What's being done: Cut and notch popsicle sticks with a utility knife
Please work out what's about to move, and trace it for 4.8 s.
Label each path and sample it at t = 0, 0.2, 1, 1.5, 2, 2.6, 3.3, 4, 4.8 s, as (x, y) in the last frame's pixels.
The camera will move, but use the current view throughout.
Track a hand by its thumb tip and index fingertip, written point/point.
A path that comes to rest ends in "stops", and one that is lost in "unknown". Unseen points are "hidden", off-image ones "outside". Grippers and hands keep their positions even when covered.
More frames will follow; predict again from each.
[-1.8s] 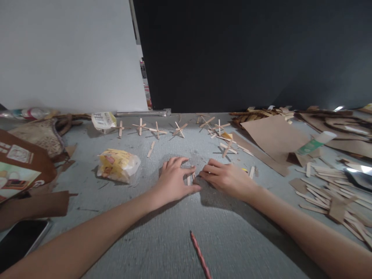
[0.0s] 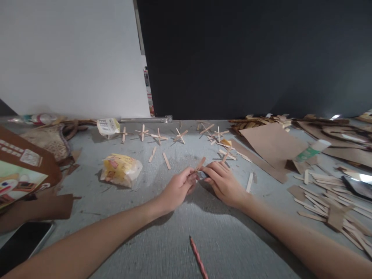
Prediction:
yellow and black utility knife: (203, 175) (203, 175) (204, 176) (203, 177) (202, 178) (199, 177) (198, 172) (195, 172) (208, 165)
wooden popsicle stick: (199, 167) (200, 167) (200, 168) (198, 172) (198, 174) (196, 171) (197, 168) (192, 164) (195, 174)
left hand: (200, 172)/(196, 182) (201, 174)/(197, 184) (201, 175)/(195, 187) (198, 182)/(192, 193) (197, 186)/(192, 194) (196, 184)/(191, 192) (195, 180)/(194, 188) (190, 175)/(184, 182) (192, 174)/(195, 180)
right hand: (205, 178)/(194, 170) (205, 177)/(196, 173) (206, 178)/(197, 175) (206, 177)/(201, 184) (210, 180)/(201, 185) (208, 179)/(200, 184) (207, 177)/(201, 180) (197, 175)/(194, 180) (202, 167)/(207, 170)

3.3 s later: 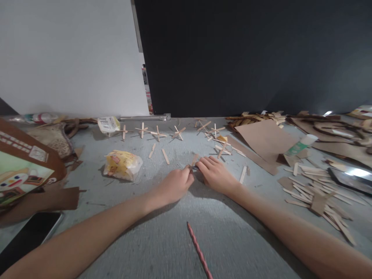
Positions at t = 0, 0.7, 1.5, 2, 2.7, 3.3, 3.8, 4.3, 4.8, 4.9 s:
yellow and black utility knife: (195, 167) (192, 166) (204, 160) (211, 167) (212, 185) (202, 182) stops
left hand: (192, 174)/(191, 180) (187, 169)/(182, 175) (189, 168)/(192, 174) (188, 168)/(191, 173) stops
right hand: (204, 170)/(197, 174) (194, 169)/(191, 173) (199, 162)/(203, 164) (215, 174)/(210, 169) (212, 192)/(208, 173) (205, 190)/(198, 174) stops

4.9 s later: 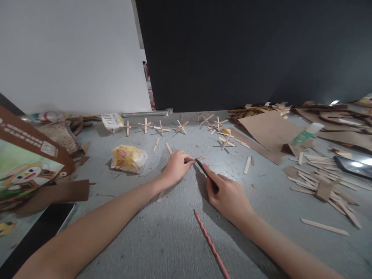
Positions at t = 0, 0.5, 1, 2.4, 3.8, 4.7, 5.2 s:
yellow and black utility knife: (206, 173) (206, 173) (205, 173) (204, 171) (200, 167) (201, 169) (203, 167)

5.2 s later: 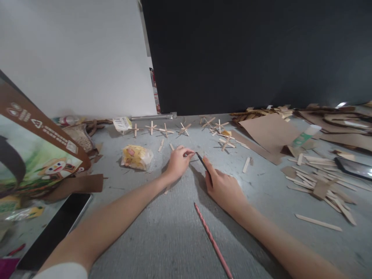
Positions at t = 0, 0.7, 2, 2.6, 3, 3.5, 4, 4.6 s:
yellow and black utility knife: (204, 165) (209, 162) (211, 162) (212, 163) (211, 161) (211, 159) (211, 159) (214, 158)
wooden popsicle stick: (194, 153) (198, 148) (201, 157) (202, 158) (200, 156) (199, 154) stops
left hand: (192, 153)/(195, 155) (197, 149)/(193, 150) (204, 167)/(200, 174) (204, 169)/(201, 175) (203, 165)/(201, 172) (204, 160)/(202, 169) (204, 159)/(202, 166) (203, 156)/(202, 165)
right hand: (208, 175)/(202, 159) (213, 170)/(204, 155) (214, 162)/(209, 166) (215, 162)/(210, 167) (215, 161)/(210, 164) (215, 160)/(210, 161) stops

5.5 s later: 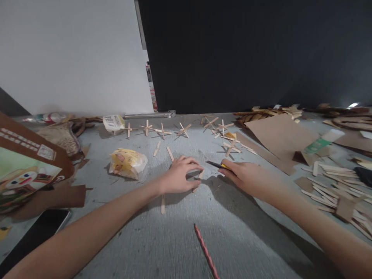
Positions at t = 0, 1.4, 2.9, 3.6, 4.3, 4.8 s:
yellow and black utility knife: (221, 166) (211, 181) stops
wooden popsicle stick: (201, 174) (199, 181) stops
left hand: (201, 182)/(205, 172) (202, 198)/(208, 176) stops
right hand: (220, 170)/(223, 173) (213, 183)/(217, 183) (212, 186)/(217, 186) stops

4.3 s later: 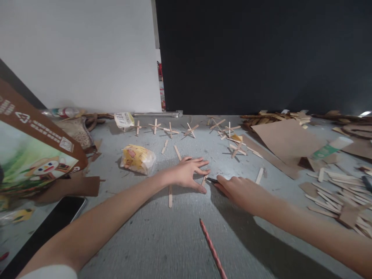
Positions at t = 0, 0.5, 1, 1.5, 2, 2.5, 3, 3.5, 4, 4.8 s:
yellow and black utility knife: (215, 181) (214, 180) (211, 180) (212, 180) (213, 180) (212, 180) (213, 182) (214, 180) (211, 179) (209, 176)
left hand: (210, 196)/(213, 175) (210, 197)/(214, 176) (208, 196)/(212, 172) (205, 194)/(211, 172) (206, 193)/(210, 171) (206, 194)/(211, 170) (204, 191)/(210, 170) (204, 190)/(208, 168) (205, 191)/(209, 170) (202, 191)/(206, 173)

